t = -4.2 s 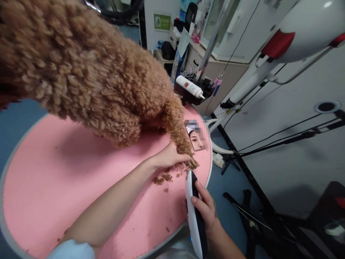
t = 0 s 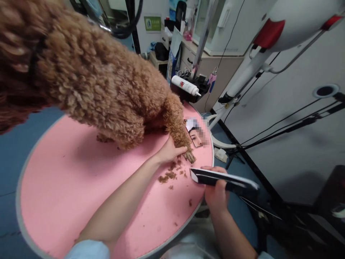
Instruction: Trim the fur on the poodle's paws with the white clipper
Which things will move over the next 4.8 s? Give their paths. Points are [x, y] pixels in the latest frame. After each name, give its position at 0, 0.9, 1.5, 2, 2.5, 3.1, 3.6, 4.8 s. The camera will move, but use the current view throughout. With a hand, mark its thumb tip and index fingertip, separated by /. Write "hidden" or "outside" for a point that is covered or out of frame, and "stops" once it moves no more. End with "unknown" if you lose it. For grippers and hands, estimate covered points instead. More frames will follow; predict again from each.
white electric clipper: [224, 181] [217, 194] [211, 204] [193, 185] [216, 146] [194, 111] [202, 127] [219, 184]
brown poodle: [97, 81] [83, 79] [94, 79] [93, 78] [82, 78] [59, 69] [66, 76] [91, 79]
smartphone: [195, 133] [195, 133] [195, 133] [195, 133] [195, 133] [189, 120] [192, 117] [192, 117]
left hand: [188, 148]/[182, 134] [186, 148]/[182, 134] [191, 149]/[185, 136] [190, 149]/[183, 137] [178, 143]/[174, 134] [172, 138]/[169, 133] [174, 145]/[176, 132] [185, 148]/[181, 137]

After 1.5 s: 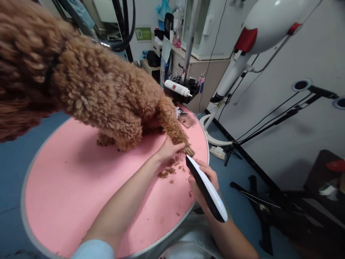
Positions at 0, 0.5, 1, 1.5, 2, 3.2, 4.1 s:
white electric clipper: [206, 189] [190, 175] [208, 139] [187, 110] [194, 124] [212, 170] [211, 176]
brown poodle: [94, 86] [93, 86] [82, 86] [61, 80] [68, 85] [91, 86] [94, 87]
left hand: [186, 144]/[179, 133] [185, 144]/[178, 134] [174, 140]/[170, 132] [168, 135]/[165, 131] [170, 141]/[171, 129] [180, 144]/[176, 134] [181, 142]/[175, 132]
right hand: [187, 177]/[198, 167] [182, 169]/[191, 159] [200, 136]/[198, 138] [179, 109]/[179, 110] [189, 129]/[189, 127] [194, 164]/[203, 157] [197, 169]/[202, 160]

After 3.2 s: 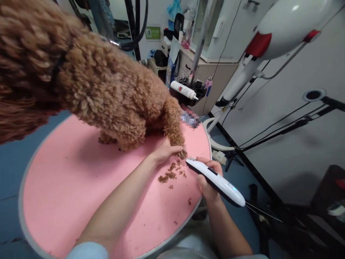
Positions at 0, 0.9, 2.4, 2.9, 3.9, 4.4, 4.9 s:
white electric clipper: [216, 181] [214, 188] [209, 184] [209, 185] [214, 159] [206, 163] [207, 171]
left hand: [183, 149]/[180, 138] [185, 147]/[179, 136] [185, 147]/[179, 137] [186, 146]/[179, 136] [185, 144]/[178, 137] [184, 142]/[179, 140] [184, 141]/[179, 141]
right hand: [197, 173]/[206, 165] [200, 179]/[206, 169] [193, 172]/[198, 167] [191, 173]/[195, 169] [196, 163]/[199, 152] [190, 162]/[199, 153] [189, 164]/[199, 158]

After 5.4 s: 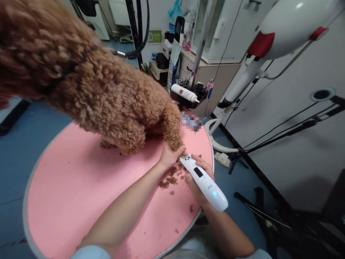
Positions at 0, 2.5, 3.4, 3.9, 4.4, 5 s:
white electric clipper: [204, 182] [214, 177] [207, 175] [209, 169] [209, 199] [203, 195]
brown poodle: [97, 90] [99, 88] [94, 87] [91, 71] [104, 83] [108, 90]
left hand: [185, 145]/[180, 147] [181, 145]/[178, 144] [184, 145]/[180, 145] [185, 156]/[187, 150] [186, 157]/[187, 158] [188, 158]/[187, 158]
right hand: [187, 174]/[196, 165] [204, 170]/[205, 164] [203, 171]/[193, 168] [199, 169]/[194, 161] [193, 186]/[196, 179] [189, 184]/[194, 176]

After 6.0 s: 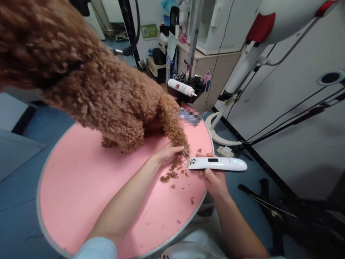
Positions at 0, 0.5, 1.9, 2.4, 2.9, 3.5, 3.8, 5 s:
white electric clipper: [218, 164] [214, 189] [188, 173] [202, 188] [196, 184] [188, 182] [194, 179] [197, 169]
brown poodle: [100, 90] [103, 87] [93, 76] [98, 88] [104, 90] stops
left hand: [187, 148]/[186, 149] [189, 149]/[187, 149] [188, 145]/[187, 144] [181, 141]/[179, 139] [184, 146]/[182, 145] stops
right hand: [205, 165]/[207, 157] [194, 175]/[207, 171] [179, 169]/[189, 156] [188, 175]/[193, 167] [188, 170]/[185, 166] [190, 169]/[181, 165] [189, 168]/[186, 161] [184, 165]/[186, 156]

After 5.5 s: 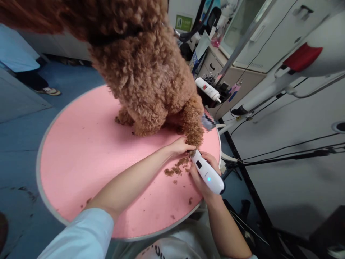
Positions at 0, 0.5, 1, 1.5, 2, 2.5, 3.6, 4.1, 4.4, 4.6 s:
white electric clipper: [208, 173] [214, 164] [206, 189] [204, 189] [206, 184] [206, 194] [196, 190] [194, 192] [203, 197] [209, 201]
left hand: [198, 149]/[196, 147] [196, 147]/[197, 146] [202, 151]/[200, 151] [202, 152]/[201, 151] [202, 150]/[204, 150] [204, 150]/[204, 152] [207, 150]/[204, 153] [208, 150]/[206, 155] [208, 151]/[204, 151] [207, 149]/[204, 151]
right hand: [193, 163]/[200, 155] [196, 165]/[201, 154] [193, 174]/[205, 170] [191, 172]/[203, 167] [194, 170]/[208, 166] [193, 173]/[206, 170] [195, 180]/[194, 174] [197, 184]/[191, 175] unknown

